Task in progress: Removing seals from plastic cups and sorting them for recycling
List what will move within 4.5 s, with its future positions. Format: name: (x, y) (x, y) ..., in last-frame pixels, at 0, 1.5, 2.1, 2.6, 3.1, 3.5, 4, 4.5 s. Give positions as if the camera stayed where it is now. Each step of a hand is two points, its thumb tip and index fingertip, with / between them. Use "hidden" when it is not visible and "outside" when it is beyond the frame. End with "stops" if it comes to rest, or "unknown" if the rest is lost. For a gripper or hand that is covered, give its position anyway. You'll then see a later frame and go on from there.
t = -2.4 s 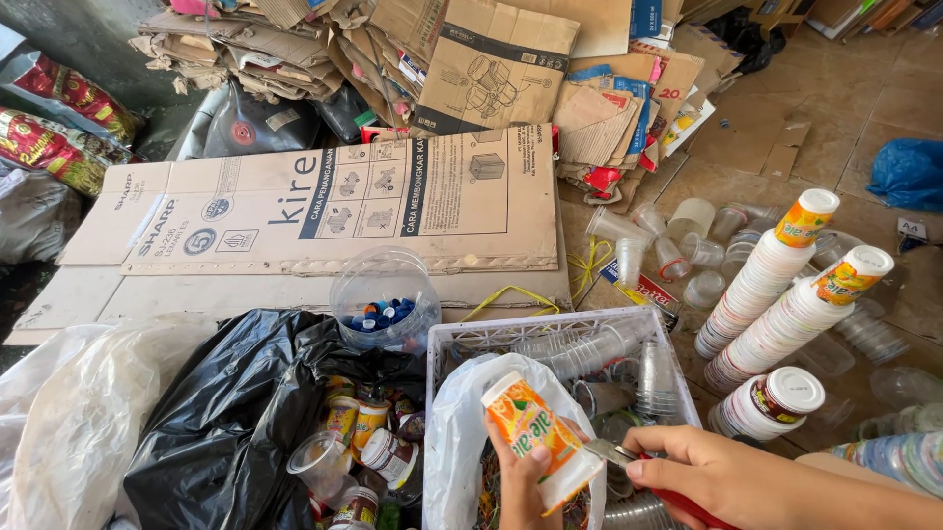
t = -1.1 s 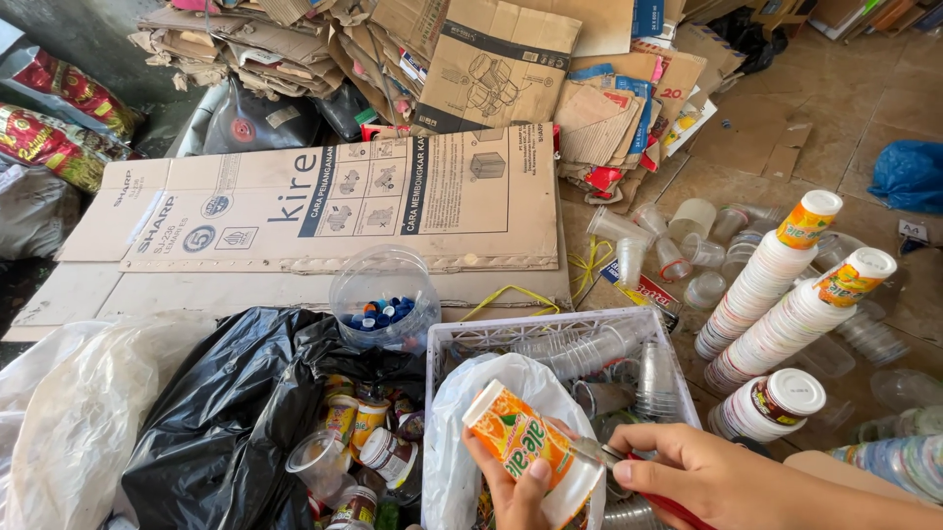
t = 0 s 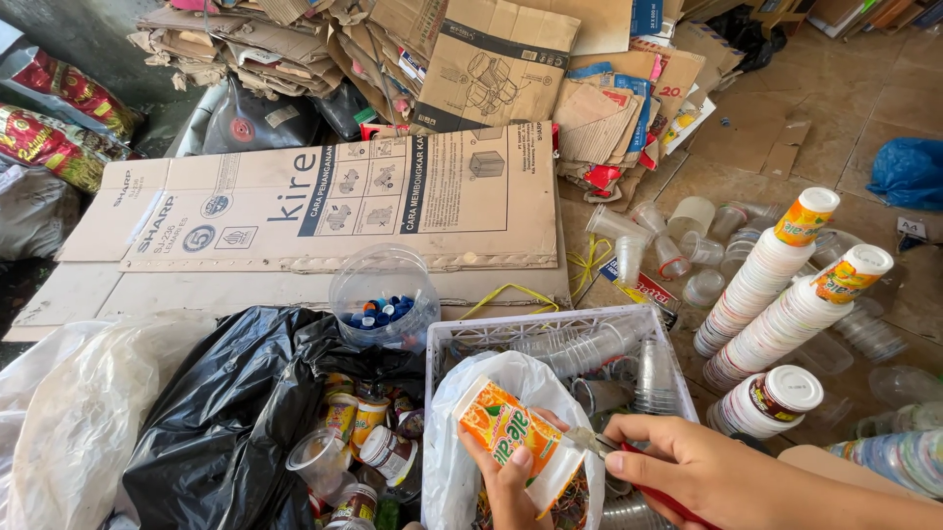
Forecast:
left hand: (526, 457)/(480, 397) (526, 455)/(468, 403) (527, 458)/(447, 413) (527, 450)/(470, 423) (534, 456)/(461, 406) (532, 456)/(465, 404) (532, 451)/(470, 401) (524, 447)/(470, 419)
right hand: (616, 466)/(601, 467) (616, 466)/(609, 468) (621, 474)/(615, 480) (619, 478)/(613, 485) (618, 463)/(611, 469) stops

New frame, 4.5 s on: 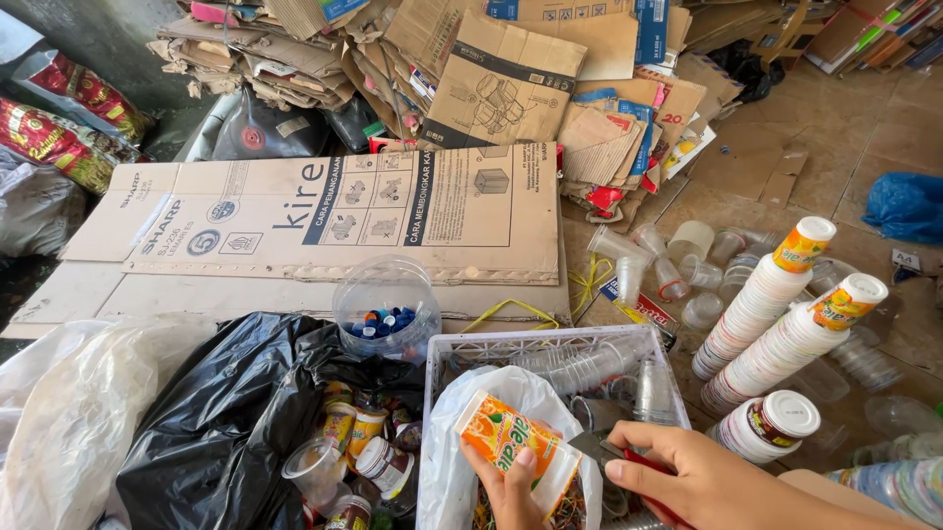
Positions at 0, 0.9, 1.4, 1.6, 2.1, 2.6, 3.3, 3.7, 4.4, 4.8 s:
left hand: (525, 459)/(471, 430) (536, 467)/(479, 416) (530, 462)/(473, 437) (518, 455)/(462, 429) (536, 451)/(483, 427) (525, 458)/(464, 438) (526, 452)/(478, 430) (526, 446)/(481, 423) (534, 446)/(497, 415) (530, 434)/(505, 419)
right hand: (617, 474)/(612, 480) (618, 477)/(607, 478) (618, 476)/(604, 474) (616, 474)/(603, 475) (616, 473)/(612, 484) (611, 460)/(604, 470) (609, 460)/(600, 475) (610, 459)/(602, 474) (611, 473)/(590, 471) (612, 472)/(593, 471)

